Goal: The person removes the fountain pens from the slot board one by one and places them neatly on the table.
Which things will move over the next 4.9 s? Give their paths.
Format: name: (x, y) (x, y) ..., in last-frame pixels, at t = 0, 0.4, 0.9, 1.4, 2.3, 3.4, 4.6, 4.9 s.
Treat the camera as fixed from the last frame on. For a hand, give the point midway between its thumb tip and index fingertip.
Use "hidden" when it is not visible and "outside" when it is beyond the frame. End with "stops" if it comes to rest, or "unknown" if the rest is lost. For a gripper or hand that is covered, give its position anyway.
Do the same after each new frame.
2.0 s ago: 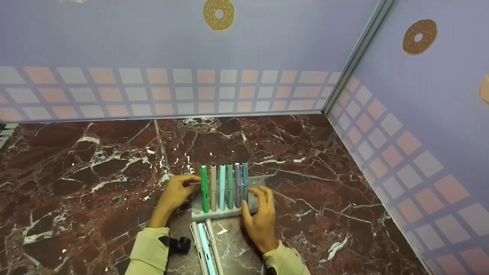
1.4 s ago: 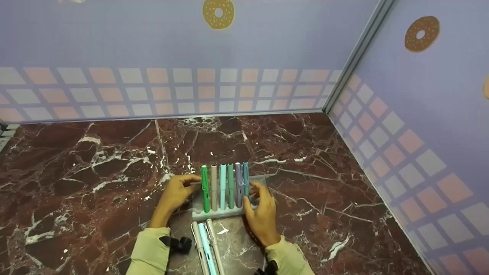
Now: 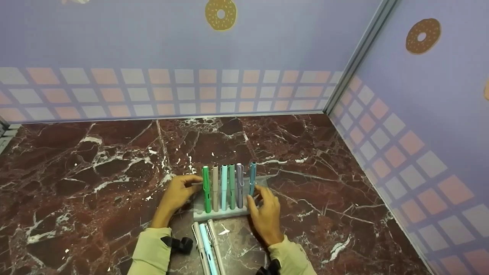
steel-blue fountain pen: (252, 183) (260, 179) (269, 179) (280, 178) (284, 179) (288, 189) (255, 198) (239, 204)
right hand: (247, 188) (255, 185) (264, 182) (275, 181) (278, 183) (280, 196) (249, 207) (233, 213)

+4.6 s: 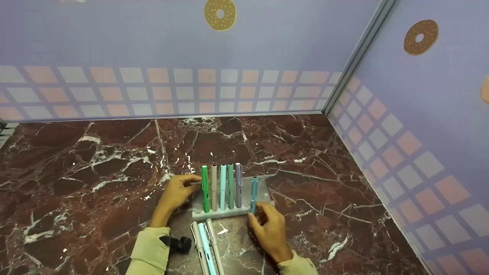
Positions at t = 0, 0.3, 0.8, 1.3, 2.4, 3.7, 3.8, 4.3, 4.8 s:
steel-blue fountain pen: (254, 198) (237, 203) (216, 207) (219, 208) (224, 235) (220, 245) stops
right hand: (248, 206) (231, 213) (213, 217) (214, 220) (221, 246) (219, 248) (219, 248) (222, 238) (227, 223)

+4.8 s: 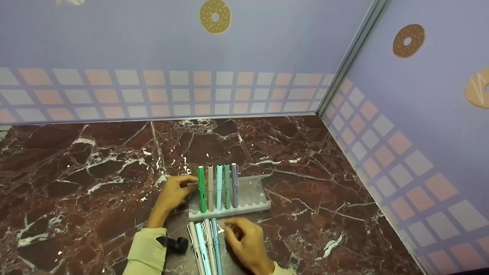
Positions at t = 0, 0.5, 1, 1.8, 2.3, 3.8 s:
lavender fountain pen: (235, 185) (235, 185) (235, 185) (234, 185) (236, 185) (275, 178)
right hand: (223, 223) (231, 205) (235, 192) (232, 192) (234, 191) (271, 183)

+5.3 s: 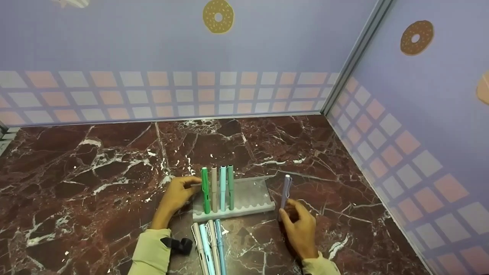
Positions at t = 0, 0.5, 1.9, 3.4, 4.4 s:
lavender fountain pen: (285, 195) (283, 197) (232, 206) (238, 227) (230, 243)
right hand: (280, 201) (279, 203) (230, 214) (237, 240) (232, 252)

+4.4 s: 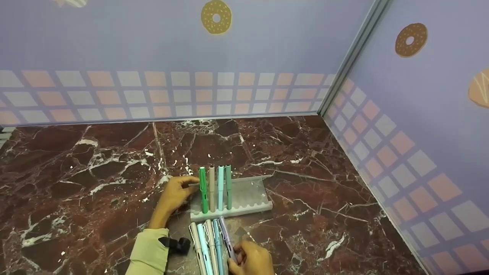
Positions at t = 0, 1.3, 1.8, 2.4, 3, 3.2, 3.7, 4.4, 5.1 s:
sage-green fountain pen: (228, 187) (228, 187) (229, 187) (231, 187) (250, 183) (263, 180) (286, 174) (286, 187) (283, 193)
right hand: (229, 251) (230, 199) (225, 200) (227, 199) (242, 193) (253, 190) (276, 185) (276, 200) (275, 206)

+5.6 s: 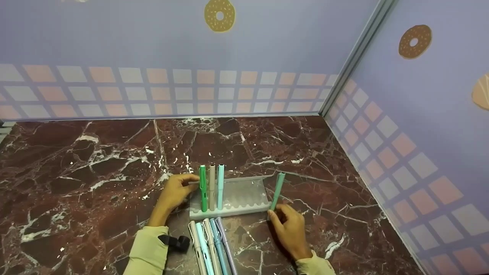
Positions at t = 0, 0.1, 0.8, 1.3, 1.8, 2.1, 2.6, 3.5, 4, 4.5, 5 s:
sage-green fountain pen: (277, 192) (272, 194) (232, 204) (234, 207) (241, 225) (245, 230) (245, 232) (238, 238) (233, 241) (236, 245) (236, 245)
right hand: (267, 207) (263, 208) (228, 221) (230, 225) (241, 242) (244, 248) (247, 251) (244, 254) (240, 253) (241, 229) (231, 198)

